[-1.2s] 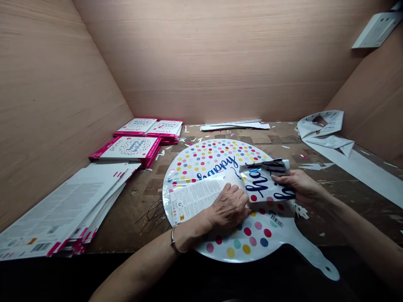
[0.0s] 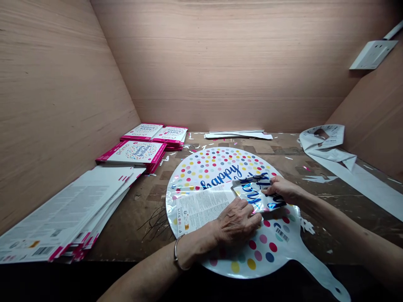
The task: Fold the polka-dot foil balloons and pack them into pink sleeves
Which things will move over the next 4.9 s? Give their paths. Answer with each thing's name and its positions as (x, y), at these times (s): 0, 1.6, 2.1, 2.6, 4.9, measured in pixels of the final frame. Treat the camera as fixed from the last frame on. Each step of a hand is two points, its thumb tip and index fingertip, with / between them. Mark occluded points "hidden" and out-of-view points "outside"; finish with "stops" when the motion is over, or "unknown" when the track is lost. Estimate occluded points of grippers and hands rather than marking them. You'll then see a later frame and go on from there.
polka-dot foil balloon: (258, 195) (249, 196) hidden hidden hidden
pink and white card sleeve: (208, 210) (214, 209) (206, 205) (209, 209) (207, 225)
left hand: (258, 225)/(253, 222) (202, 217)/(199, 197) (198, 218)/(198, 194) (201, 218)/(200, 197) (220, 223)/(223, 227)
right hand: (262, 193)/(269, 188) (243, 218)/(233, 221) unknown

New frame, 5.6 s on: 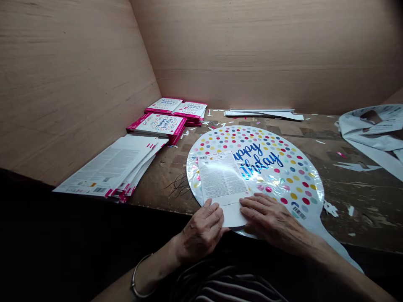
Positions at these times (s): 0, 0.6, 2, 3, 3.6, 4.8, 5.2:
pink and white card sleeve: (222, 188) (218, 180) (223, 214) (231, 226) (231, 228) (152, 120) (151, 123)
left hand: (226, 227)/(228, 219) (220, 216)/(225, 205) (252, 166)/(250, 168) (252, 181)/(243, 178) (247, 184)/(239, 180) unknown
right hand: (248, 222)/(242, 216) (239, 204)/(238, 205) (257, 173)/(246, 169) (254, 189)/(251, 193) (262, 196)/(254, 190) (255, 184)/(250, 186) (254, 187)/(249, 186)

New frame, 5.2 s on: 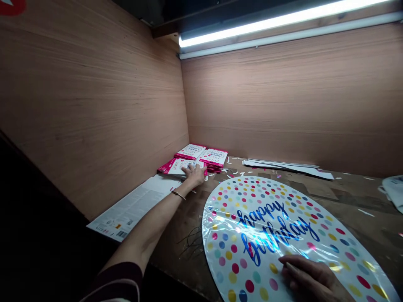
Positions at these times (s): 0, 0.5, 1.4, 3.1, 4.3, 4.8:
polka-dot foil balloon: (277, 233) (277, 233) (277, 233) (280, 252) (274, 103) (293, 250)
left hand: (207, 176)/(206, 170) (197, 175)/(196, 167) (199, 177)/(196, 165) (245, 211)/(239, 208) (213, 90)/(201, 90) (218, 229)/(219, 223)
right hand: (288, 267)/(279, 262) outside/(307, 266) outside/(339, 294) (305, 213)/(286, 204) (390, 76)/outside outside

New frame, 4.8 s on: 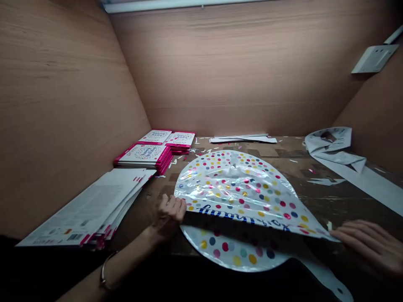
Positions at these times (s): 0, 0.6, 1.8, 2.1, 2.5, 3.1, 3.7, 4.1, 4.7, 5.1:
polka-dot foil balloon: (242, 201) (244, 229) (232, 204) (230, 218) (230, 214) (226, 223) (210, 215) (216, 208) (215, 206) (224, 207)
left hand: (184, 206)/(186, 201) outside/(274, 270) (200, 223)/(197, 230) (224, 269)/(220, 227) (219, 267)/(222, 224) (231, 260)/(233, 257) (191, 210)/(194, 219) (229, 236)/(224, 227) (202, 210)/(200, 205) (213, 210)/(210, 202)
right hand: (343, 241)/(331, 226) (223, 201)/(222, 209) (282, 275)/(258, 262) (272, 280)/(248, 271) (220, 233)/(208, 222) (217, 191)/(211, 182) (233, 218)/(220, 210) (227, 217)/(226, 222) (234, 189)/(224, 185) (238, 234)/(220, 230)

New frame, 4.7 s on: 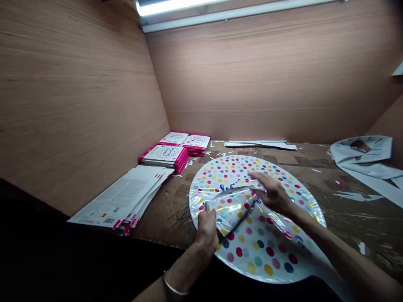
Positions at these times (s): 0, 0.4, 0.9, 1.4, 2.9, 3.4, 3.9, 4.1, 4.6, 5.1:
polka-dot foil balloon: (230, 207) (239, 209) (244, 190) (246, 202) (251, 228) (299, 187) (318, 204) (312, 208) (300, 202) (303, 203)
pink and white card sleeve: (117, 195) (117, 195) (117, 195) (117, 195) (120, 198) (230, 211) (230, 207) (227, 206) stops
left hand: (216, 209)/(215, 204) (232, 209)/(227, 201) (236, 181)/(233, 185) (232, 197)/(224, 196) (118, 233)/(117, 212) (184, 241)/(204, 229) (255, 240)/(251, 224) (268, 236)/(256, 225) (265, 231)/(258, 225) (260, 227)/(259, 225)
right hand: (250, 192)/(240, 187) (254, 236)/(235, 230) (250, 179)/(251, 186) (248, 193)/(254, 196) (255, 224)/(254, 221) (299, 187)/(306, 185) (327, 205)/(331, 204) (321, 209)/(320, 206) (308, 207)/(301, 199) (314, 209)/(304, 201)

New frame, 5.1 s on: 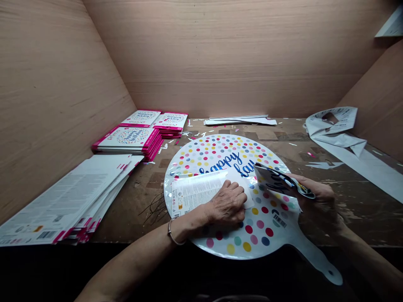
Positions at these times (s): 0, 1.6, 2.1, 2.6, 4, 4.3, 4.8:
polka-dot foil balloon: (281, 181) (258, 214) (245, 228) hidden hidden hidden hidden
pink and white card sleeve: (203, 193) (210, 202) (215, 204) (214, 205) (218, 203) stops
left hand: (240, 209)/(239, 207) (255, 246)/(246, 242) (208, 190)/(202, 175) (211, 201)/(206, 178) (242, 202)/(235, 183) stops
right hand: (292, 187)/(283, 179) (258, 231)/(246, 228) (241, 222)/(230, 224) unknown

